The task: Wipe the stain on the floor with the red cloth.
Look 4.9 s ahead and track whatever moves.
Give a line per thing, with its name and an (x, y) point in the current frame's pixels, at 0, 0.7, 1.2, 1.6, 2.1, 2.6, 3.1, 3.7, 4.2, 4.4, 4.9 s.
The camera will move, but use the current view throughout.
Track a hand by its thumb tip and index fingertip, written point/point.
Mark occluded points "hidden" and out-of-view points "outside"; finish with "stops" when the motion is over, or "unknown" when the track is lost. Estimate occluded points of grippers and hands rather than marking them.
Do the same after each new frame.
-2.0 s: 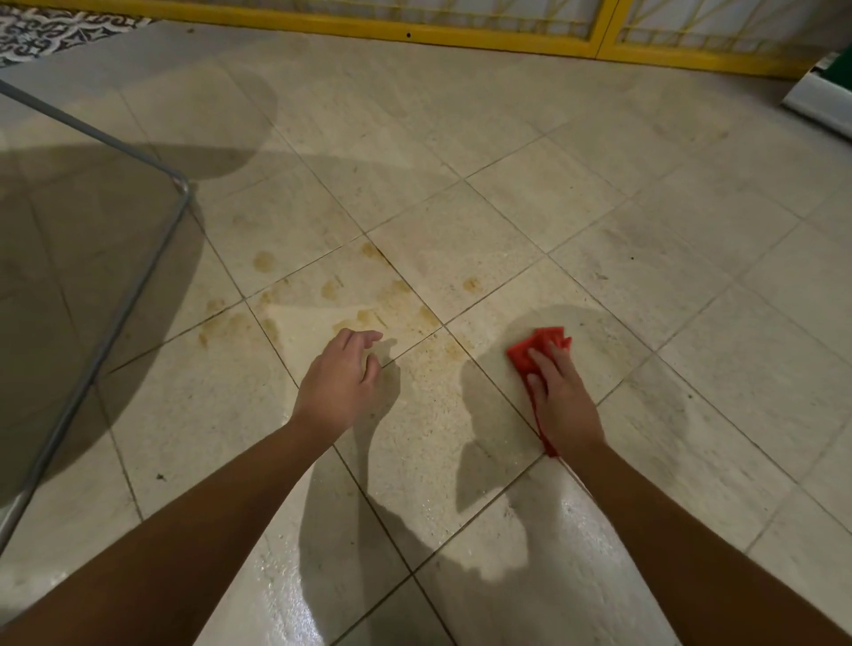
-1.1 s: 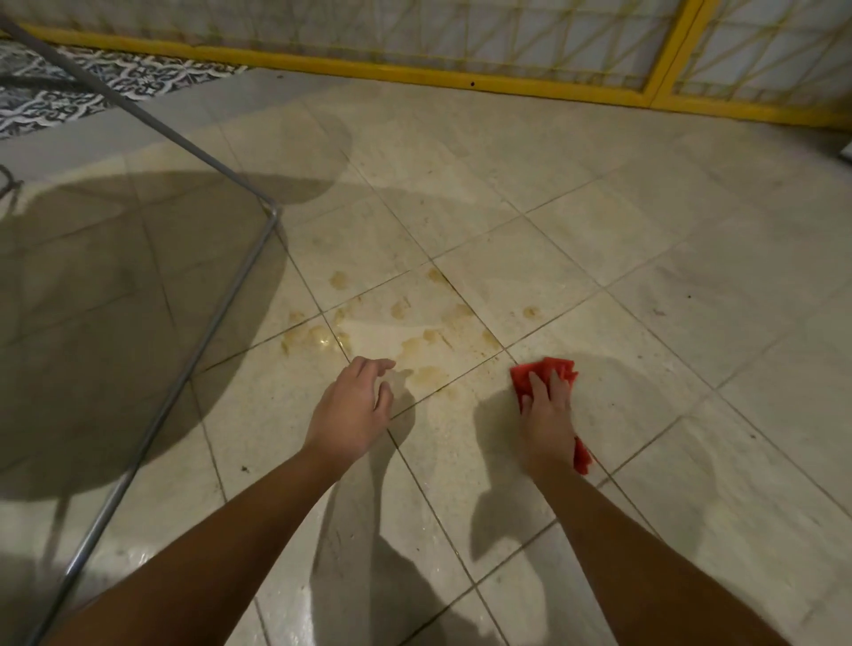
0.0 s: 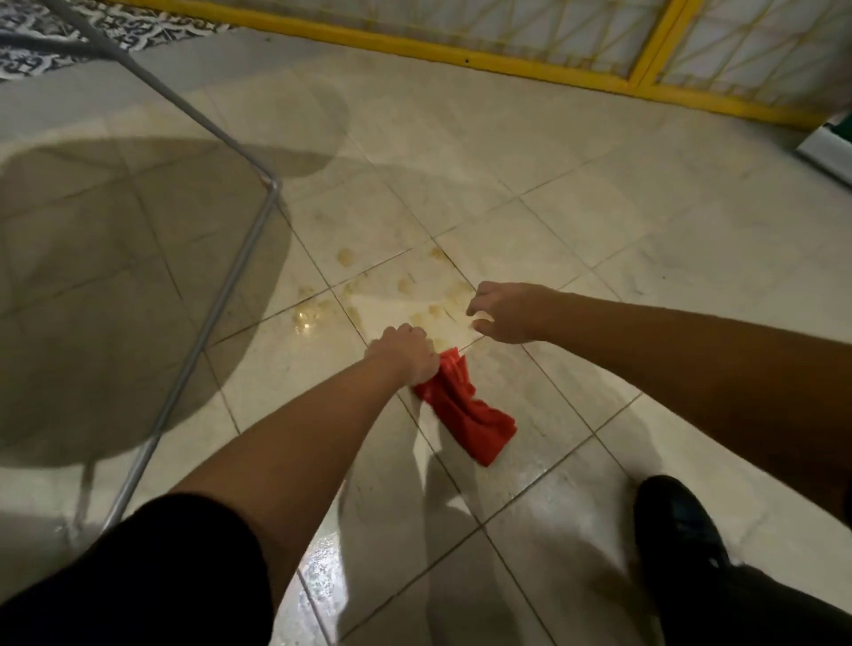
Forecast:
red cloth: (463, 406) (467, 380) (472, 367) (418, 355) (407, 336) (402, 335) (394, 340) (353, 358) (307, 345) (321, 344) (341, 312)
left hand: (436, 349)/(419, 331) (461, 383)/(429, 356) (487, 366)/(472, 339) (417, 349)/(396, 333) (404, 328)/(391, 310) (398, 323)/(383, 307) (395, 329)/(382, 319) (349, 349)/(327, 342) (291, 328)/(269, 329) (313, 334)/(290, 332) (335, 299)/(317, 292)
right hand: (471, 319)/(465, 310) (478, 306)/(458, 302) (499, 312)/(483, 308) (501, 295)/(482, 285) (471, 294)/(451, 280) (433, 285)/(412, 275) (415, 278)/(398, 269) (398, 279)/(381, 268) (382, 270)/(368, 264) (382, 260)/(370, 255) (375, 240)/(364, 236)

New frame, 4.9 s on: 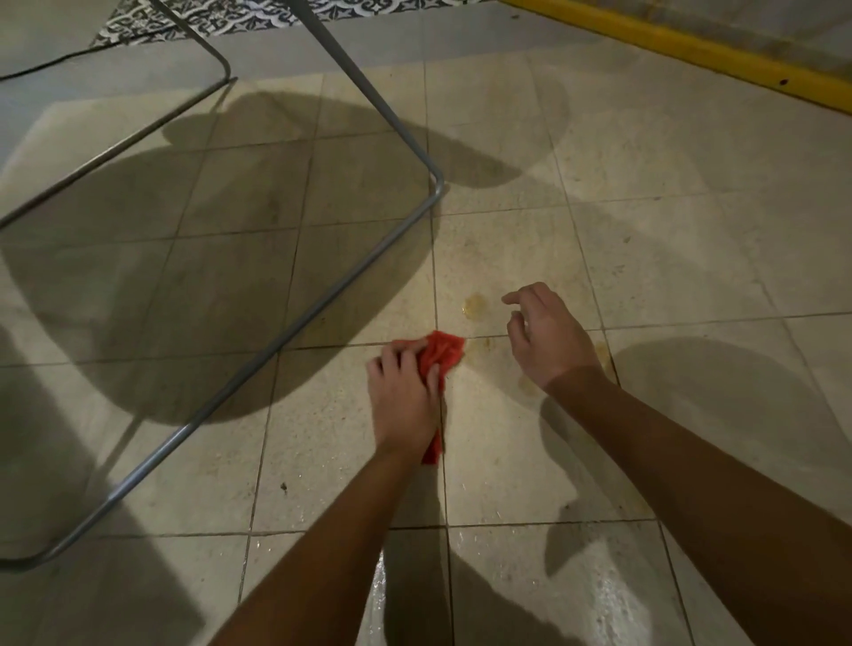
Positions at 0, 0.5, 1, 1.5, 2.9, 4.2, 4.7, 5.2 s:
red cloth: (434, 377) (374, 351) (423, 357) (455, 389) (603, 493) (692, 483) (775, 543) (699, 530)
left hand: (432, 360)/(419, 339) (360, 330)/(341, 335) (415, 335)/(399, 320) (446, 362)/(430, 350) (602, 469)/(592, 432) (699, 456)/(687, 422) (795, 518)/(786, 476) (712, 523)/(707, 487)
right hand: (516, 310)/(505, 296) (552, 316)/(537, 302) (584, 332)/(573, 316) (661, 364)/(645, 346) (828, 467)/(806, 435) outside outside (844, 448)/(817, 421)

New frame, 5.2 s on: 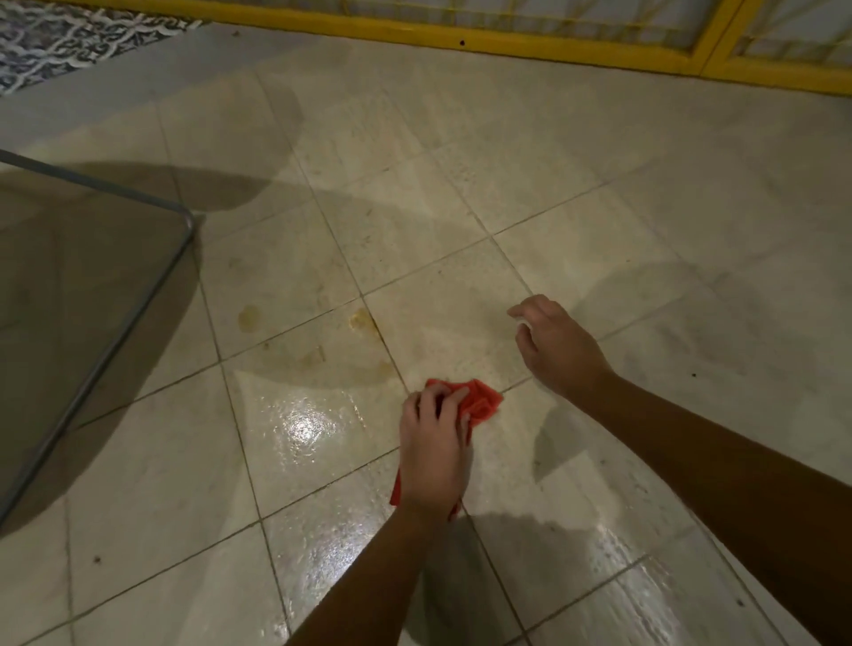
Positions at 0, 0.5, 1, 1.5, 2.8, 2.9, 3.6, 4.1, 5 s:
red cloth: (458, 426) (384, 403) (363, 347) (388, 348) (318, 359) (310, 334) (280, 352) (208, 362) (283, 395)
left hand: (463, 417)/(458, 391) (380, 393)/(372, 375) (353, 327)/(349, 310) (386, 331)/(379, 310) (316, 342)/(323, 323) (306, 316)/(312, 300) (271, 335)/(272, 318) (188, 346)/(183, 334) (270, 400)/(253, 385)
right hand: (523, 322)/(509, 309) (462, 321)/(454, 310) (443, 299)/(435, 288) (431, 296)/(424, 281) (359, 275)/(354, 261) (354, 268)/(349, 255) (344, 250)/(340, 239) (357, 259)/(351, 248) (317, 285)/(311, 269)

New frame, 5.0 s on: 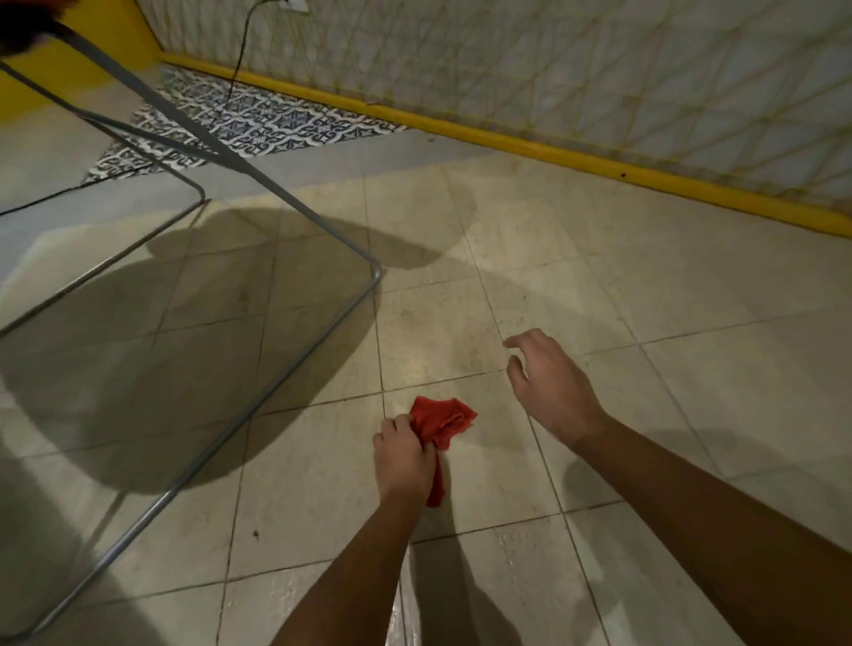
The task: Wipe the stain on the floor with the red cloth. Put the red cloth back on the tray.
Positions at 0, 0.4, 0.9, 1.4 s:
red cloth: (437, 437) (383, 392) hidden hidden
left hand: (426, 438)/(412, 420) (371, 385)/(367, 357) unknown
right hand: (513, 354)/(505, 339) (466, 336)/(456, 320) unknown

